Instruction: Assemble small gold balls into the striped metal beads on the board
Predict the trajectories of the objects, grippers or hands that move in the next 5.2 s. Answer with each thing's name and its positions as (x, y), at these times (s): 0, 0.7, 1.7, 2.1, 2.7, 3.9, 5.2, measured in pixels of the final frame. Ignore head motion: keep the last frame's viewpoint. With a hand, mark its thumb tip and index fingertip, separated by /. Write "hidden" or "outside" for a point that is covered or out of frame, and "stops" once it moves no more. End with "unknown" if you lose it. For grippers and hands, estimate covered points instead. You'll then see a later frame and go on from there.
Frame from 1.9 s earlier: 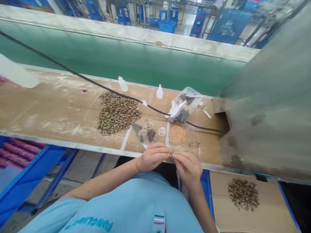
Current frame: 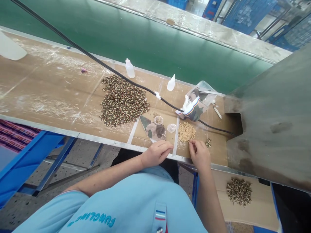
thin pick stick: (189, 142) (176, 143) (167, 142) (166, 141) (167, 142) (169, 143) (169, 144)
left hand: (170, 149)/(174, 150) (174, 145)/(175, 144) (165, 142)/(166, 146) (165, 141)/(164, 145) (165, 142)/(165, 147) (166, 145)/(168, 147) (166, 145)/(168, 147)
right hand: (190, 143)/(188, 143) (178, 145)/(177, 145) (169, 144)/(167, 144) (168, 143)/(167, 143) (169, 144)/(167, 145) (171, 145)/(169, 146) (171, 145)/(170, 146)

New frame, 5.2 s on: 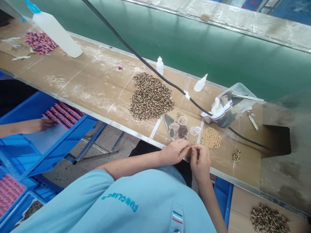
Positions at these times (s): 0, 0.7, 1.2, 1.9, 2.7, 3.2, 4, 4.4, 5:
thin pick stick: (191, 147) (191, 147) (190, 147) (192, 148) hidden hidden (200, 143) (200, 141) (202, 134)
left hand: (189, 147)/(190, 150) (189, 148)/(188, 152) (189, 149)/(188, 152) (187, 150)/(189, 151) (140, 121)/(141, 122) unknown
right hand: (194, 148)/(192, 149) (193, 149)/(191, 149) (193, 149)/(191, 150) (195, 148)/(195, 148) (197, 149)/(195, 149) (201, 148)/(197, 147) (203, 144)/(202, 146) (202, 142)/(201, 144) (203, 133)/(204, 136)

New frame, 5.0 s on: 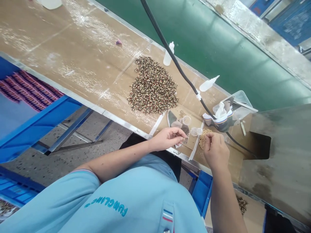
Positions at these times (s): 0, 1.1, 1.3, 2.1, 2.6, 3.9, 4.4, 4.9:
striped metal bead: (187, 138) (186, 137) (186, 137) (188, 139) (189, 142) (188, 143) (187, 142) (187, 147)
thin pick stick: (204, 136) (202, 133) (201, 133) (195, 143) (190, 143) (188, 144) hidden hidden
left hand: (185, 140)/(185, 138) (185, 140)/(185, 138) (185, 140)/(185, 138) (189, 141)/(187, 138) (190, 144)/(184, 140) (191, 145)/(184, 141) (191, 144)/(184, 141) (190, 149)/(185, 146)
right hand: (206, 136)/(205, 138) (203, 134)/(203, 136) (203, 134)/(203, 136) (198, 144)/(196, 145) (192, 145)/(190, 148) (189, 146)/(187, 145) (188, 149)/(186, 143) (188, 150)/(187, 149)

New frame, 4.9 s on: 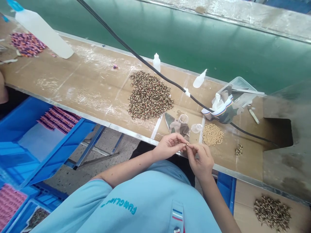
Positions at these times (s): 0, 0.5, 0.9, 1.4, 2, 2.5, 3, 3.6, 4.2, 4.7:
striped metal bead: (187, 144) (187, 146) (188, 148) (188, 148) (189, 149) (179, 140) (199, 129) (237, 113) (238, 110) (241, 110)
camouflage and white cloth with striped trim: (220, 108) (220, 108) (220, 108) (220, 108) (220, 108) (220, 108) (220, 108) (220, 108) (233, 108) (231, 108)
left hand: (188, 145)/(185, 143) (186, 147)/(185, 147) (186, 149)/(186, 150) (184, 150)/(187, 153) (187, 150)/(187, 151) (178, 142)/(178, 142) (194, 130)/(196, 131) (232, 115)/(236, 118) (236, 111)/(235, 114) (239, 111)/(238, 113)
right hand: (188, 147)/(188, 147) (190, 148)/(189, 147) (191, 150)/(190, 149) (192, 151)/(190, 150) (192, 151)/(189, 150) (199, 148)/(198, 147) (252, 118)/(250, 117) (243, 107)/(249, 105) (249, 110)/(248, 103) (241, 114)/(235, 106)

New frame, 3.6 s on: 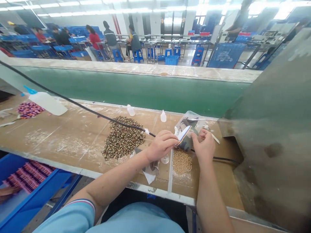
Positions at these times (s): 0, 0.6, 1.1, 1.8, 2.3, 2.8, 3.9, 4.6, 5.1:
striped metal bead: (179, 140) (182, 138) (183, 137) (181, 138) (181, 139) hidden (178, 144) (164, 164) (163, 178)
left hand: (176, 143)/(180, 144) (180, 138)/(182, 141) (181, 139)/(183, 140) (178, 139)/(181, 141) (178, 140)/(180, 141) (180, 138)/(181, 141) (176, 145)/(178, 146) (164, 166)/(160, 163) (159, 178)/(159, 180)
right hand: (193, 133)/(200, 131) (193, 136)/(190, 130) (188, 140)/(180, 135) (192, 139)/(182, 137) (195, 139)/(186, 136) (188, 142)/(182, 140) (190, 139)/(184, 131) (182, 158)/(181, 157) (166, 181)/(163, 181)

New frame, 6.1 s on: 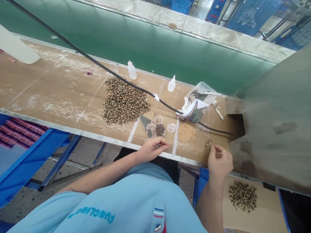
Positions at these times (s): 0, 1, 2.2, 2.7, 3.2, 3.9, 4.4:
thin pick stick: (183, 143) (187, 141) (172, 141) (171, 141) (172, 142) (175, 141) (174, 139)
left hand: (167, 147)/(168, 147) (166, 146)/(167, 147) (172, 142)/(171, 143) (171, 144)/(170, 144) (171, 143)/(172, 143) (131, 125)/(135, 125) (133, 120)/(134, 122)
right hand: (213, 145)/(211, 147) (189, 142)/(188, 143) (173, 142)/(172, 143) (173, 143)/(170, 144) (174, 143)/(172, 144) (174, 143)/(176, 143) (175, 141)/(177, 142)

